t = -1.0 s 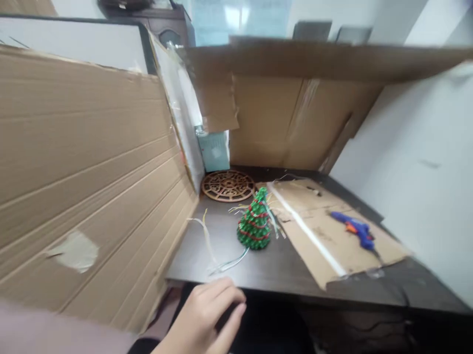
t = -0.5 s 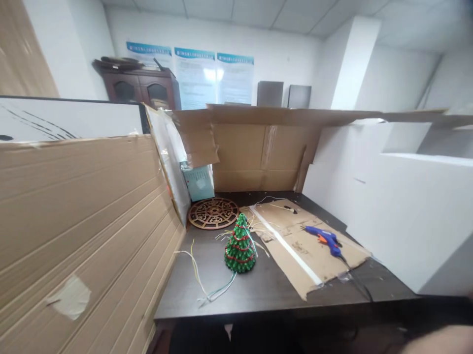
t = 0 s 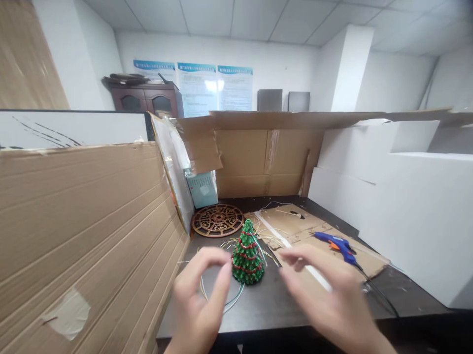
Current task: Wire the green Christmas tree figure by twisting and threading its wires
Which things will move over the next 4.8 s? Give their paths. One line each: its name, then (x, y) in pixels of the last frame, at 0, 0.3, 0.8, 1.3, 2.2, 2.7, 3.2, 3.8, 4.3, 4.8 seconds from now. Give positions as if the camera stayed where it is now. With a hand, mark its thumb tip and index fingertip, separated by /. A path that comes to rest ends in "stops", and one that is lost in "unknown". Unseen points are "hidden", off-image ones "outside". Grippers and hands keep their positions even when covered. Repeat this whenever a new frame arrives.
green Christmas tree figure: (248, 258) (248, 257) (246, 264) (246, 263) (246, 263) (248, 261) (250, 258) (245, 274) stops
yellow and white wire pair: hidden hidden hidden hidden hidden hidden (268, 253) (309, 223) (318, 314) (305, 293)
pale blue-white wire pair: (261, 251) (260, 241) (259, 239) (262, 232) (259, 232) hidden hidden hidden hidden hidden
left hand: (227, 267)/(228, 259) (249, 268)/(242, 241) (242, 278)/(242, 249) (244, 279)/(243, 251) (245, 277)/(243, 252) (244, 267)/(246, 253) (256, 266)/(245, 237) (248, 263)/(233, 239) outside/(306, 343) (286, 311)/(294, 338)
right hand: (285, 274)/(286, 260) (260, 250)/(258, 250) (256, 240)/(253, 239) (261, 245)/(262, 240) (255, 241)/(254, 238) (255, 237)/(255, 239) (275, 258)/(278, 263) (348, 248)/(349, 246) (352, 307)/(351, 300) (355, 283)/(348, 281)

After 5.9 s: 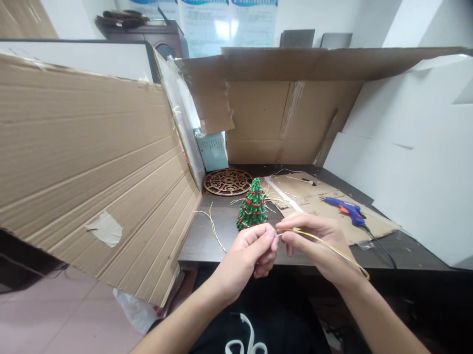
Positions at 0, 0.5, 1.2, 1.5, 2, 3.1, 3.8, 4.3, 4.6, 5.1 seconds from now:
green Christmas tree figure: (253, 207) (253, 207) (253, 207) (253, 207) (259, 210) (263, 203) (263, 203) (273, 218) (272, 218) (268, 215)
yellow and white wire pair: (321, 242) (326, 247) (323, 248) (328, 237) (330, 215) (325, 230) (333, 219) (329, 217) (323, 219) (322, 222)
left hand: (278, 231)/(271, 254) (276, 230)/(276, 249) (277, 233)/(279, 250) (261, 215)/(254, 219) (264, 213)/(257, 195) (289, 230)/(285, 239) (271, 212)/(250, 197) (275, 222)/(280, 204) (278, 220)/(272, 200) (276, 214)/(267, 198)
right hand: (281, 238)/(278, 231) (282, 239)/(280, 237) (275, 232)/(277, 238) (285, 218)/(287, 221) (292, 202)/(293, 205) (283, 227)/(282, 230) (291, 214)/(291, 218) (292, 204)/(291, 206) (291, 205)/(289, 207) (289, 207)/(286, 209)

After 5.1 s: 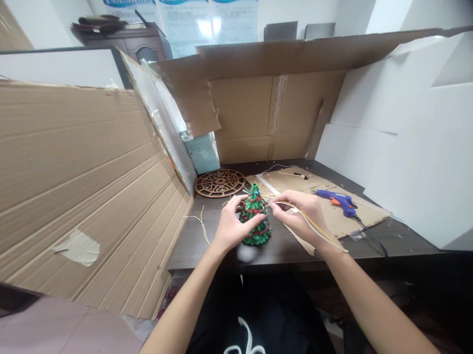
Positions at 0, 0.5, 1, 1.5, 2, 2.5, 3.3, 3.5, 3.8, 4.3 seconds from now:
yellow and white wire pair: (307, 219) (301, 224) (299, 224) (295, 244) (296, 248) (299, 237) (290, 233) (281, 234) (272, 228) (279, 226)
left hand: (263, 215)/(254, 198) (260, 217)/(257, 199) (259, 216)/(257, 199) (255, 215)/(249, 189) (274, 230)/(283, 232) (269, 218)/(276, 219) (262, 218)/(268, 217) (258, 215)/(265, 214) stops
right hand: (275, 206)/(272, 208) (269, 210)/(265, 212) (267, 211)/(264, 214) (262, 217)/(261, 219) (271, 220)/(261, 217) (264, 218)/(262, 215) (266, 216)/(262, 213) (265, 218)/(261, 211) (268, 222)/(265, 217) (267, 223)/(260, 221)

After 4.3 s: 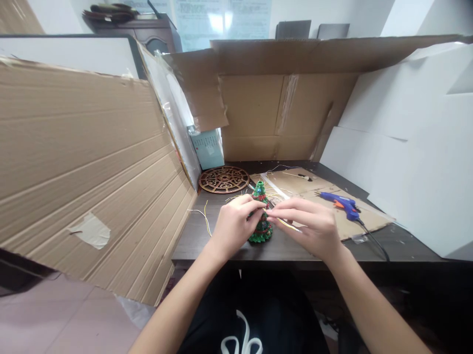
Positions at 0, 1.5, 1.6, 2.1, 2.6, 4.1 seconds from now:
yellow and white wire pair: (285, 222) (269, 209) (269, 210) (268, 209) hidden hidden
left hand: (263, 210)/(268, 209) (263, 210)/(267, 211) (263, 210)/(267, 211) (265, 212)/(268, 212) (264, 217)/(258, 194) (263, 216)/(256, 194)
right hand: (273, 218)/(268, 216) (277, 214)/(276, 212) (276, 215)/(275, 214) (273, 213)/(271, 213) (271, 211)/(269, 212) (266, 209)/(264, 209)

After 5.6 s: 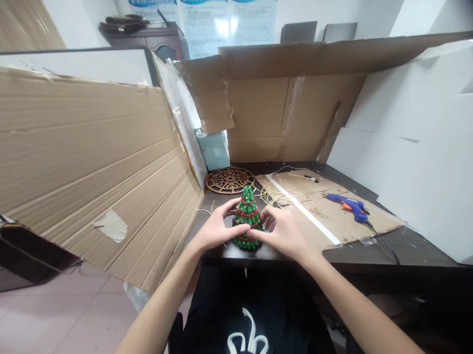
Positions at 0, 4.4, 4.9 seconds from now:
green Christmas tree figure: (247, 220) hidden (216, 330)
yellow and white wire pair: hidden (277, 201) (284, 185)
right hand: (249, 234)/(262, 225) (286, 221)/(285, 222) (289, 203)/(294, 205)

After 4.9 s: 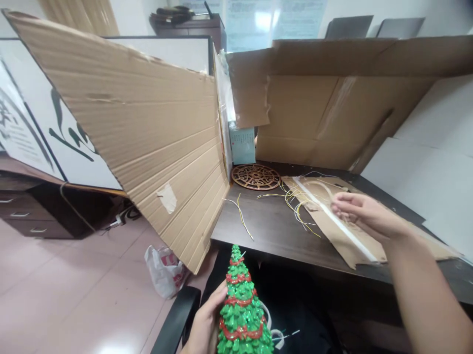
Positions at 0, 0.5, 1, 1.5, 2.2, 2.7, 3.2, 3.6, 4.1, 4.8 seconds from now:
green Christmas tree figure: (241, 310) (239, 313) (235, 316) (230, 321) (225, 336) (227, 337) (235, 341) (236, 339) (237, 337) (234, 328)
yellow and white wire pair: (322, 187) (315, 239) (285, 254) (271, 260) (272, 265) (287, 272) (270, 279) (266, 274) (287, 297) (281, 291)
left hand: (227, 289)/(236, 280) (227, 286)/(248, 294) unknown
right hand: (327, 206)/(329, 209) (301, 270)/(300, 267) (259, 281)/(259, 284) (253, 291)/(254, 294) (248, 293)/(248, 295) (263, 297)/(259, 300) (248, 303)/(245, 307) (248, 301)/(246, 308) (247, 308)/(242, 312) (247, 300)/(234, 293)

